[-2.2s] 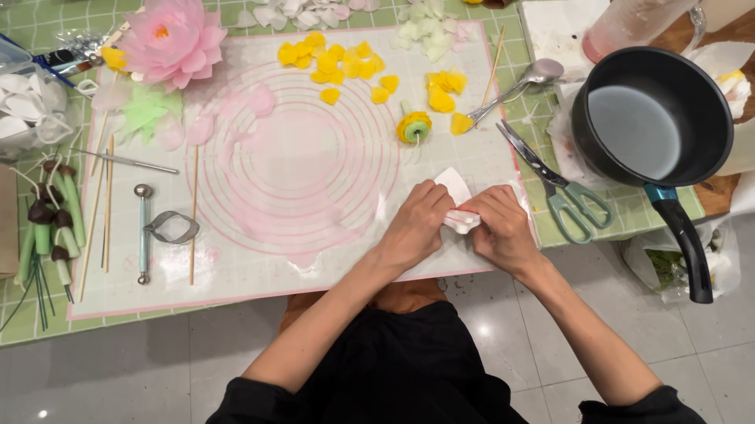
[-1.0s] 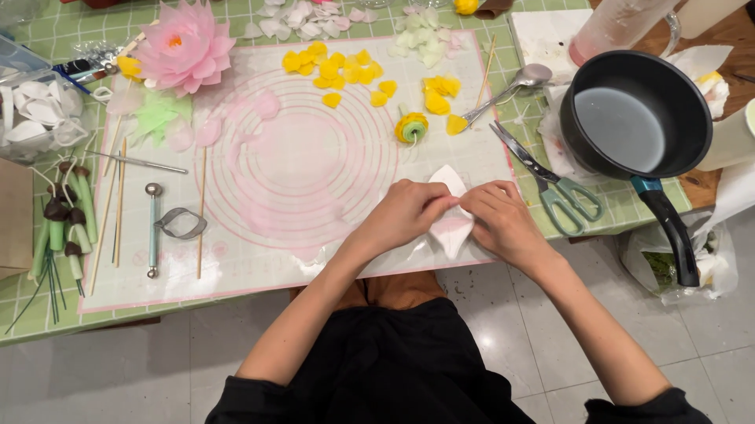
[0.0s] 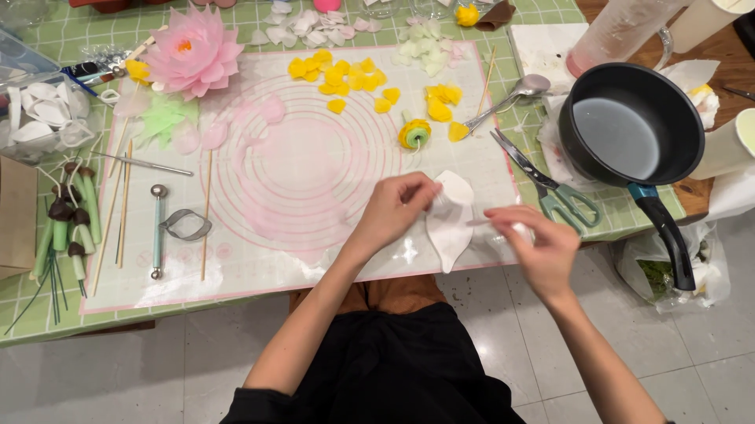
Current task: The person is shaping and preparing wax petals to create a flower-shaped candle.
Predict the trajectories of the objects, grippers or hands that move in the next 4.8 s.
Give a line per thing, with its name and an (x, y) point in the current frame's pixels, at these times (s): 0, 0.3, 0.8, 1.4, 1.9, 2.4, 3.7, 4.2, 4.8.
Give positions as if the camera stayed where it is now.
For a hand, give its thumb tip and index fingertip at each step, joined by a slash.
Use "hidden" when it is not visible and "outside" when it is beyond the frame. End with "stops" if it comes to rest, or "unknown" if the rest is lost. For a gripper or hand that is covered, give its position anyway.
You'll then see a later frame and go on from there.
pale pink wax petal: (498, 226) (481, 207) (393, 245) (369, 229) (380, 222) (394, 217) (412, 213) stops
teal ball tool with metal ends: (158, 232) (158, 232) (158, 232) (151, 224) (187, 193) (348, 221) (361, 216) (356, 220) (358, 231)
left hand: (437, 190)/(436, 199) (461, 234)/(457, 218) (380, 231)/(384, 221) (150, 237)/(141, 229) (190, 212)/(186, 207) (357, 227)/(342, 231) (369, 219)/(359, 217) (361, 222)/(354, 226) (366, 235)/(355, 241)
right hand: (497, 228)/(498, 219) (502, 205)/(494, 194) (411, 199)/(383, 200) (396, 174)/(337, 188) (409, 164)/(347, 185) (424, 163)/(366, 190) (449, 161)/(390, 176) (439, 161)/(380, 177) (441, 159)/(383, 176)

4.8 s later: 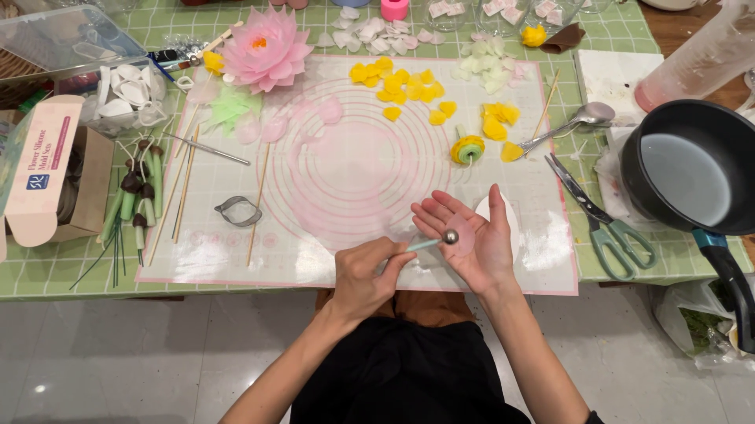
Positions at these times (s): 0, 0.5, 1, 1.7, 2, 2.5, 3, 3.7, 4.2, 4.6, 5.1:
pale pink wax petal: (459, 236) (452, 239) (449, 234) (417, 245) (416, 246) (417, 243) (417, 247) (416, 231) (405, 222) (291, 128) (242, 133)
teal ball tool with metal ends: (409, 249) (417, 244) (334, 212) (209, 223) stops
left hand: (414, 252)/(402, 256) (417, 247)/(409, 252) (331, 225)/(332, 222) (297, 214)/(293, 200) (406, 236)/(399, 230) (405, 232)/(405, 222) (405, 238)/(405, 231) (396, 228)/(398, 199) (395, 226)/(389, 224) (293, 123)/(292, 123) (217, 151)/(214, 146)
right hand: (499, 185)/(436, 194) (497, 185)/(420, 193) (488, 183)/(423, 185) (456, 195)/(390, 185) (442, 210)/(394, 193) (428, 232)/(420, 224) (426, 237)/(416, 228) (428, 227)/(423, 214) (431, 225)/(427, 210) (438, 230)/(434, 221) (482, 205)/(466, 218)

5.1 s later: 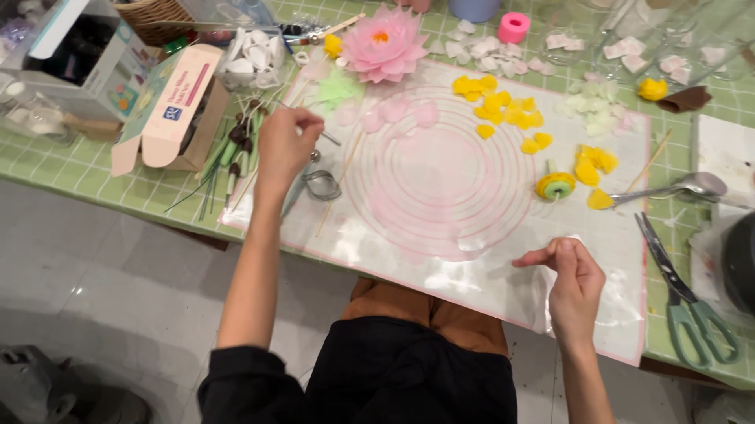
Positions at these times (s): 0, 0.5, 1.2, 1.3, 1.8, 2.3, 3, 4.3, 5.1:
clear plastic film sheet: (433, 192) (433, 192) (426, 193) (426, 193) (415, 184) (414, 188) (425, 190) (433, 186) (532, 249)
pale pink wax petal: hidden hidden hidden hidden hidden hidden (388, 213) (362, 142) outside
left hand: (320, 126)/(319, 121) (357, 164)/(356, 157) (381, 174)/(372, 173) (383, 171)/(376, 170) (387, 163)/(397, 175) (377, 201)/(390, 182) (385, 221)/(385, 211) (349, 142)/(346, 143) (741, 135)/(731, 145)
right hand: (564, 241)/(542, 250) (507, 253)/(505, 247) (491, 259)/(488, 256) (482, 254)/(478, 251) (389, 227)/(399, 208) (410, 219)/(409, 208) (412, 223)/(411, 209) (416, 226)/(421, 200) outside

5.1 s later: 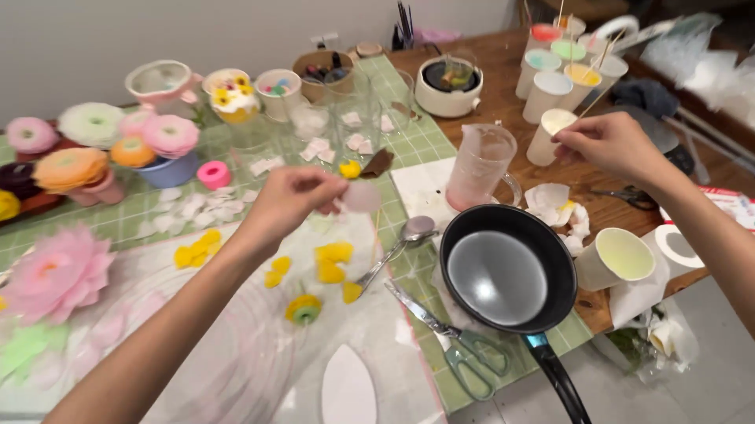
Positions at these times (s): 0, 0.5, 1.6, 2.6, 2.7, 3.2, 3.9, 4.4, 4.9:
pale pink wax petal: (361, 197) (448, 53) (469, 67) (451, 79) (437, 96) (413, 160) (405, 162) (380, 140) (331, 168)
clear measuring jug with pink wax: (479, 168) (479, 168) (532, 66) (508, 9) (497, 7) (470, 14) (474, 25) stops
small glass cup with wooden handle: (457, 71) (457, 71) (462, 42) (456, 41) (446, 59) (433, 125) (438, 135) (438, 135) (429, 125)
left hand: (338, 189)/(345, 194) (433, 44)/(435, 51) (461, 56)/(461, 58) (440, 68)/(441, 71) (426, 84)/(427, 88) (405, 149)/(405, 153) (397, 152)/(397, 156) (366, 131)/(365, 138) (312, 159)/(312, 168)
right hand: (564, 133)/(560, 140) (534, 136)/(523, 152) (562, 82)/(554, 101) (522, 27)/(515, 42) (511, 25)/(503, 38) (486, 25)/(477, 34) (482, 39)/(490, 24) (485, 50)/(492, 32) (412, 129)/(414, 139)

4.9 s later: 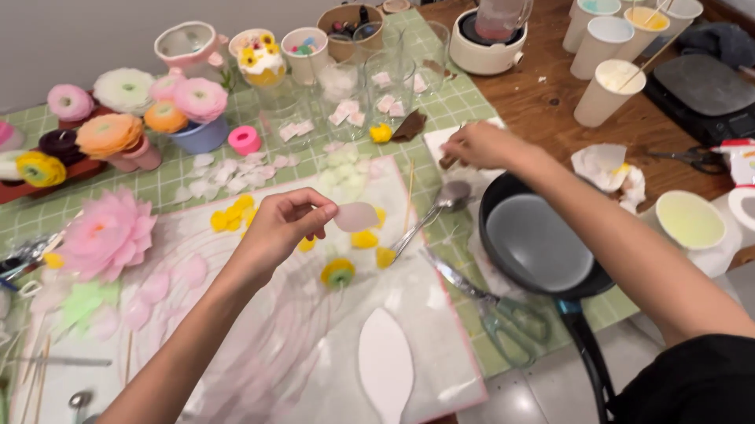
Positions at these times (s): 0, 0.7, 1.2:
pale pink wax petal: (356, 217) (303, 245) (292, 244)
small glass cup with wooden handle: (462, 144) (474, 141) (489, 139)
left hand: (332, 209)/(333, 218) (273, 242)/(279, 246) (263, 242)/(268, 244)
right hand: (443, 150)/(444, 159) (493, 161)/(512, 154) (522, 154)/(524, 142)

